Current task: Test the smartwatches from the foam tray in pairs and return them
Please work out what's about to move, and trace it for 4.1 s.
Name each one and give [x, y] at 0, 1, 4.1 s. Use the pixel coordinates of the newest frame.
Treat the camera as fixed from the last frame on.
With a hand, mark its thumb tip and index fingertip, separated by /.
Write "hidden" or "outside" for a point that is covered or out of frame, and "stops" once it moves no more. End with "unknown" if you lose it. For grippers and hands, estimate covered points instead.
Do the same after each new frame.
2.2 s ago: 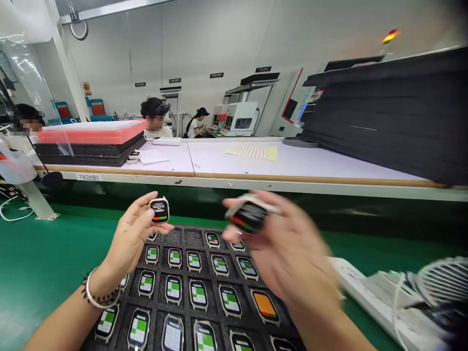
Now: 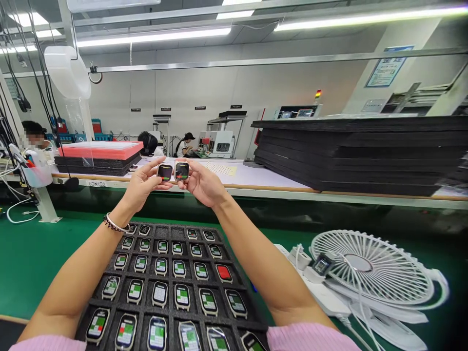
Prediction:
silver square smartwatch: [165, 172] [162, 161] hidden
silver square smartwatch: [182, 171] [181, 161] [202, 194]
left hand: [165, 179]/[165, 158] [170, 172]/[164, 147] unknown
right hand: [184, 165]/[178, 161] [182, 171]/[177, 151] [205, 193]/[199, 193]

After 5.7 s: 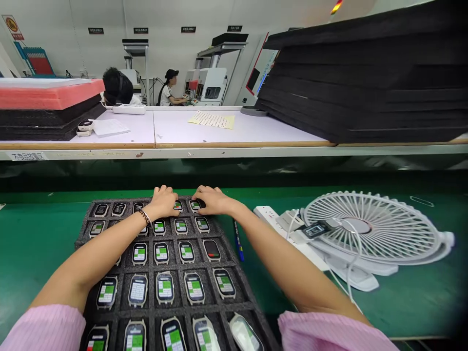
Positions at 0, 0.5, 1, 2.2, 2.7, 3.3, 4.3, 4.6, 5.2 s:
silver square smartwatch: [177, 205] [131, 184] [130, 200] [142, 200] [141, 201] [140, 199] [109, 230] [126, 192] [136, 201]
silver square smartwatch: [195, 205] [188, 193] [162, 195] [162, 194] [161, 195] [160, 195] [172, 298] [163, 185] [158, 198]
left hand: [179, 213]/[177, 203] [140, 195]/[134, 178] [139, 207]/[135, 188] [144, 200]/[143, 190] [142, 200]/[142, 190] [146, 204]/[143, 188] [124, 237]/[119, 190] [139, 200]/[128, 176] [128, 191]/[138, 188]
right hand: [201, 210]/[192, 202] [185, 206]/[187, 189] [155, 204]/[156, 187] [157, 196]/[157, 186] [159, 204]/[155, 187] [158, 204]/[154, 186] [192, 305]/[146, 258] [164, 194]/[158, 177] [161, 189]/[152, 189]

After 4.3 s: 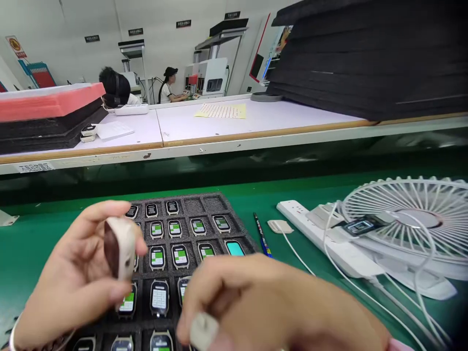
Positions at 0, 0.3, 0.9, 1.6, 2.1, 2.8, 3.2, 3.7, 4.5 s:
silver square smartwatch: [119, 249] [135, 198] [146, 207] [147, 207] [148, 206] hidden hidden [116, 196] [150, 206]
silver square smartwatch: [204, 331] [175, 188] [169, 202] [168, 204] [168, 204] hidden hidden [220, 188] [170, 202]
left hand: [137, 258]/[127, 199] [149, 206]/[135, 181] [136, 196]/[147, 192] stops
right hand: outside/[169, 289] [178, 198]/[169, 179] [171, 192]/[162, 192] stops

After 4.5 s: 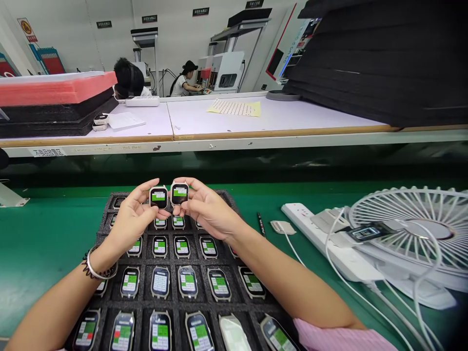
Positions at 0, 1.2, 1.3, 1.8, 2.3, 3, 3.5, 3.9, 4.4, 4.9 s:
silver square smartwatch: [159, 197] [156, 189] [153, 176] [143, 67] [151, 33] [154, 199] [158, 207] [159, 211] [158, 210] [155, 208]
silver square smartwatch: [179, 194] [179, 186] [182, 168] [187, 55] [210, 12] [174, 196] [174, 204] stops
left hand: [163, 205]/[159, 180] [155, 191]/[156, 172] [154, 181]/[154, 159] [160, 96]/[141, 35] [181, 64]/outside [164, 206]/[157, 183] [165, 213]/[159, 196] [166, 213]/[160, 200] [164, 214]/[158, 198] [151, 205]/[154, 197]
right hand: [181, 207]/[175, 183] [180, 174]/[175, 171] [183, 158]/[177, 155] [192, 78]/[179, 30] [214, 46]/outside [177, 206]/[168, 184] [176, 212]/[168, 195] [173, 211]/[169, 198] [176, 215]/[169, 198] [174, 206]/[171, 198]

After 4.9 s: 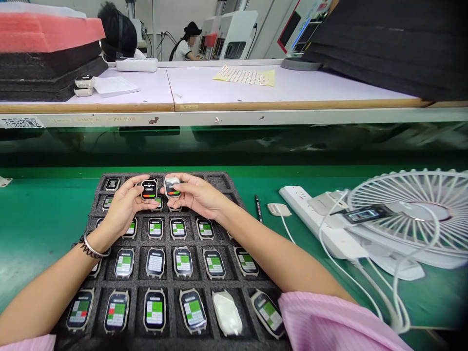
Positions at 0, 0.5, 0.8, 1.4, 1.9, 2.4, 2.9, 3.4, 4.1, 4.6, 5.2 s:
silver square smartwatch: [149, 189] [149, 190] [149, 189] [161, 183] [198, 176] [198, 180] stops
silver square smartwatch: [172, 186] [173, 186] [173, 186] [191, 172] [220, 166] [218, 179] stops
silver square smartwatch: [197, 201] [197, 201] [197, 201] [197, 201] [197, 201] [197, 201] [202, 197] [146, 176] [153, 196] [157, 196] [153, 197]
silver square smartwatch: [220, 199] [220, 199] [220, 199] [220, 199] [220, 199] [220, 199] [223, 199] [183, 175] [179, 188] [178, 188] [173, 190]
left hand: [145, 186]/[148, 178] [146, 187]/[148, 178] [145, 187]/[148, 178] [171, 192]/[164, 173] [202, 185]/[200, 173] [193, 201]/[192, 189] [198, 204]/[196, 194] [154, 191]/[145, 167] [153, 186]/[156, 182] [155, 192]/[158, 179] [154, 195]/[155, 185]
right hand: [170, 188]/[167, 179] [170, 187]/[167, 178] [169, 186]/[168, 178] [189, 178]/[185, 162] [218, 177]/[212, 158] [223, 190]/[215, 179] [224, 207]/[219, 195] [185, 192]/[180, 165] [175, 178]/[173, 179] [172, 189]/[172, 179] [173, 196]/[167, 179]

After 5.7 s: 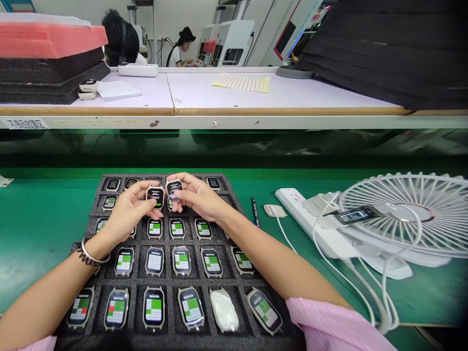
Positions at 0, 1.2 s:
silver square smartwatch: [174, 191] [260, 273]

